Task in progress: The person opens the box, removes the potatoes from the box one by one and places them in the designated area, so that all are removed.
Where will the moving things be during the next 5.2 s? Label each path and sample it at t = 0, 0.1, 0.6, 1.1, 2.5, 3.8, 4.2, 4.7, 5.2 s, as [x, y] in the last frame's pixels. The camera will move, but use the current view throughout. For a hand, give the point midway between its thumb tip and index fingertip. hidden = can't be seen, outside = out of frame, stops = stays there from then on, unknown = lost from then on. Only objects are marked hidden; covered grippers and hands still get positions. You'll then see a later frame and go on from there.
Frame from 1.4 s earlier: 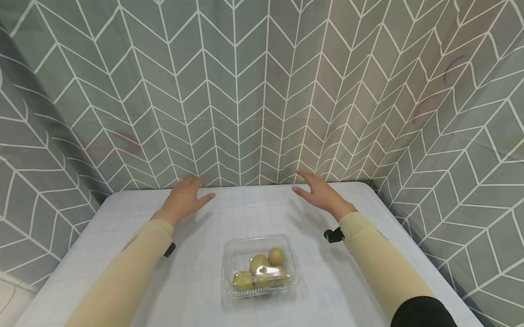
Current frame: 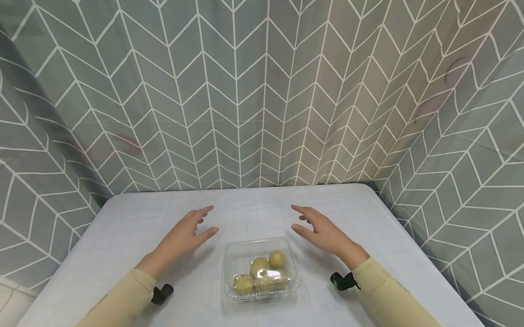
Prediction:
left hand: [212, 219] [213, 222] [217, 239] [224, 260] [231, 279] [229, 275] stops
right hand: [291, 217] [291, 221] [291, 236] [291, 249] [287, 277] stops

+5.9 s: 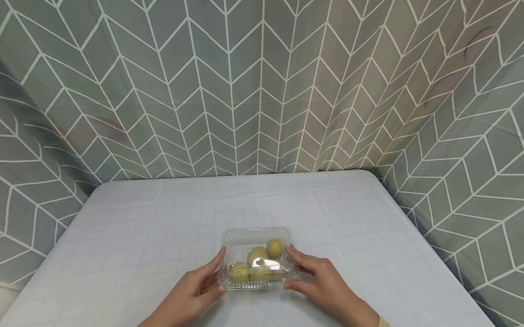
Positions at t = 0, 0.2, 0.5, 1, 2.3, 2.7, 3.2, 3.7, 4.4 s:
clear plastic clamshell box: [256, 259] [256, 259] [256, 259] [256, 259] [258, 259] [258, 254] [259, 250] stops
left hand: [224, 270] [224, 270] [223, 267] [224, 270] [221, 238] [220, 227] [222, 218] stops
right hand: [285, 270] [284, 269] [284, 273] [287, 269] [290, 234] [289, 220] [288, 208] [288, 211] [283, 223]

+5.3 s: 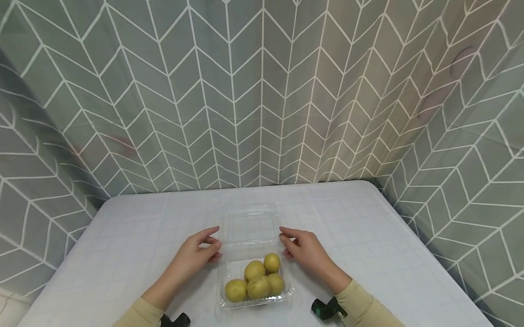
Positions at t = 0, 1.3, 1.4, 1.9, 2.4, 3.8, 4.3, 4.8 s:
small round yellow potato: [259, 287] [259, 287] [259, 287] [259, 287] [259, 287] [261, 289] [258, 279] [261, 264]
left hand: [216, 238] [219, 276] stops
right hand: [278, 235] [282, 233] [283, 232] [274, 244] [262, 274] [255, 299] [250, 287] [252, 270]

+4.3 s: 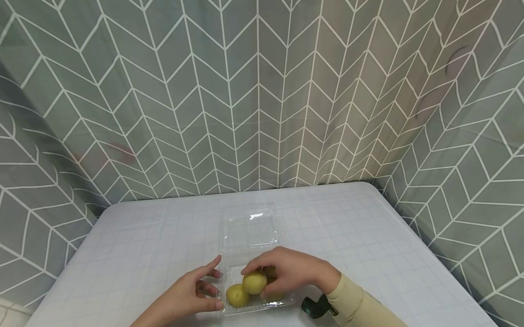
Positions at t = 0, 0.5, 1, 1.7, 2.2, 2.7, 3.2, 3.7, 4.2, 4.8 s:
small round yellow potato: [255, 282] [257, 267] [265, 252] [283, 234] [292, 228] [302, 223] [305, 224] stops
right hand: [250, 291] [252, 274] [261, 256] [279, 237] [289, 230] [298, 224] [302, 225] [304, 227] stops

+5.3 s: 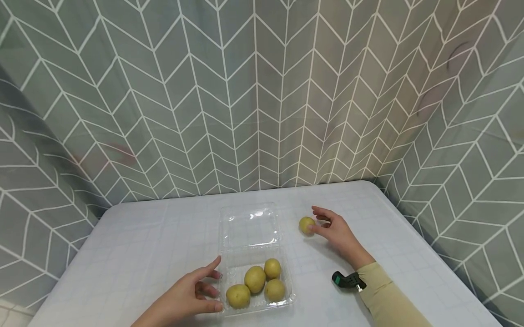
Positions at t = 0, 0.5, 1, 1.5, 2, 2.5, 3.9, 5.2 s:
oval yellow potato: [255, 280] [255, 280] [255, 280] [255, 280] [255, 280] [255, 280] [254, 278] [268, 249]
right hand: [310, 219] [300, 218] [278, 239] [266, 257] [255, 274] [250, 282] [246, 283] [265, 254]

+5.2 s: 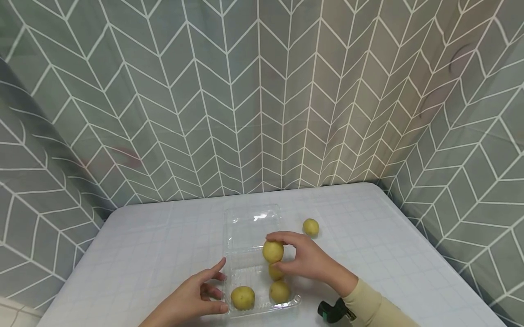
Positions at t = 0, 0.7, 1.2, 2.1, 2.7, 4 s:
oval yellow potato: [273, 251] [290, 241] [302, 236] [325, 227] [335, 224] [338, 223]
right hand: [270, 255] [287, 244] [299, 240] [322, 230] [333, 226] [336, 224]

